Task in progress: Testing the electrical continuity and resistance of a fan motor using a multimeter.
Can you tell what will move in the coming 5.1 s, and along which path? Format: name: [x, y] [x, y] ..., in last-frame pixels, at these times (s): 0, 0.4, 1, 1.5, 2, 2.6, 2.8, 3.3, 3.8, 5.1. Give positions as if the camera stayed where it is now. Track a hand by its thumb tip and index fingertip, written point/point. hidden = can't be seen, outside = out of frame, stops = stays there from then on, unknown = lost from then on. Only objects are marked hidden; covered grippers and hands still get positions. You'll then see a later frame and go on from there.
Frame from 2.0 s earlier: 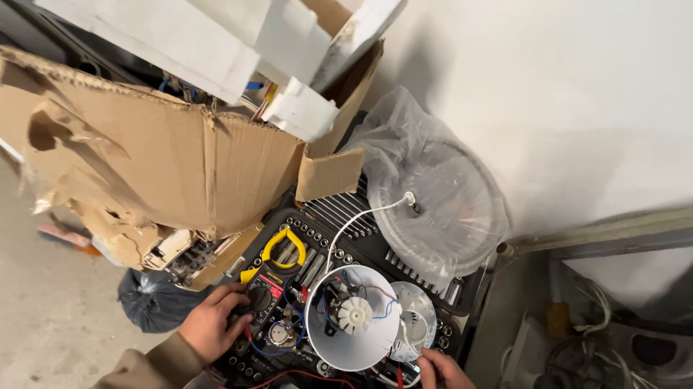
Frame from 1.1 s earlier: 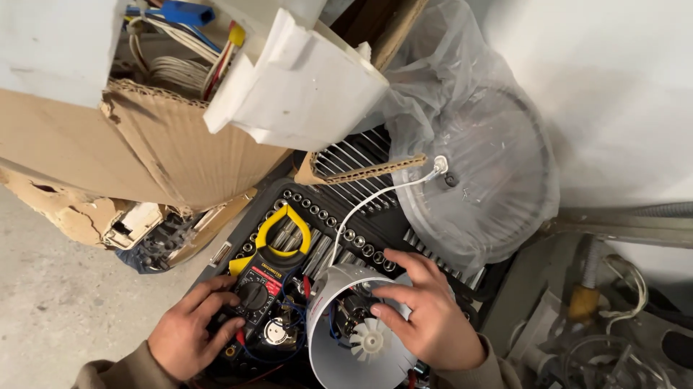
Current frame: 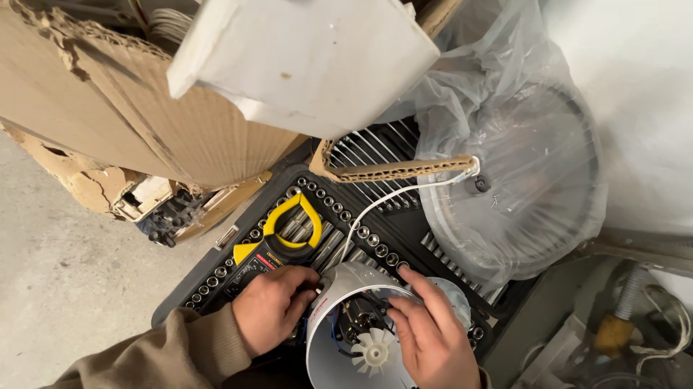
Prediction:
white motor housing with fan and wires: [361, 327] [362, 328] [358, 320] [356, 319] [355, 320] [368, 338] [365, 342] [352, 348] [344, 336] [354, 331]
left hand: [310, 295]/[313, 282] [306, 297]/[307, 284] [306, 322]/[312, 288] [306, 362]/[316, 286] [308, 370]/[307, 281] outside/[301, 290] outside/[294, 287] [275, 385]/[291, 298] [285, 360]/[302, 326] [297, 356]/[320, 310]
right hand: [394, 313]/[397, 298] [391, 317]/[396, 302] [397, 313]/[402, 299] [388, 324]/[398, 312] [386, 323]/[391, 314] [437, 361]/[427, 328] [431, 358]/[424, 328] [420, 357]/[412, 336] [404, 364]/[392, 340] [404, 326]/[409, 317]

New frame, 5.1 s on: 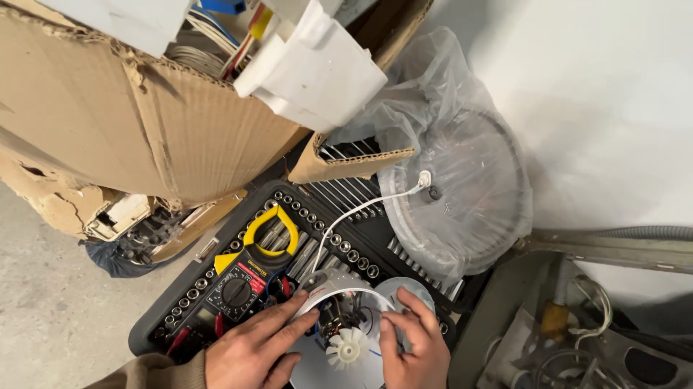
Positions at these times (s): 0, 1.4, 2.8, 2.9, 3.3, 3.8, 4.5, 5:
white motor housing with fan and wires: [339, 333] [347, 322] [356, 318] [357, 320] [351, 328] [339, 335] [364, 323] [365, 322]
left hand: [290, 358]/[310, 312] [311, 345]/[334, 329] [316, 342]/[334, 318] [316, 342]/[334, 314] [331, 336]/[338, 315] [345, 339]/[342, 323] [348, 330]/[347, 315] [350, 327]/[358, 306]
right hand: [383, 323]/[386, 315] [381, 349]/[376, 331] [390, 355]/[387, 337] [392, 361]/[395, 341] outside/[375, 359] [356, 378]/[351, 357] [368, 356]/[379, 344] [371, 353]/[377, 346]

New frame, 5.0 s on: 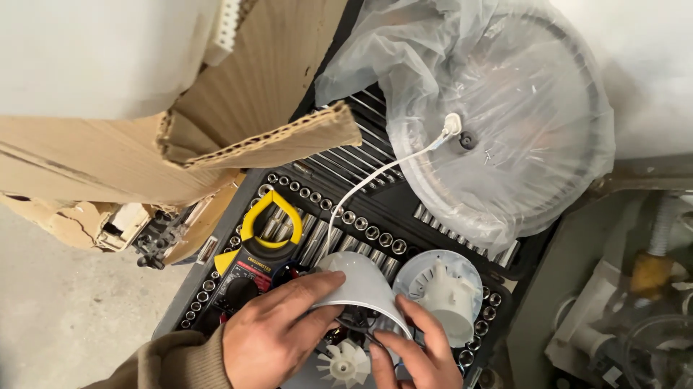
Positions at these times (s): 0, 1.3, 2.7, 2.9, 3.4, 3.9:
white motor housing with fan and wires: [355, 316] [336, 308] [340, 307] stops
left hand: [328, 330]/[335, 305] [314, 313]/[317, 292] [285, 330]/[256, 329] [287, 330]/[258, 330] stops
right hand: [371, 344]/[378, 337] [373, 324]/[376, 314] [376, 330]/[378, 319] [375, 331]/[377, 320] [373, 330]/[382, 325] [375, 332]/[387, 328]

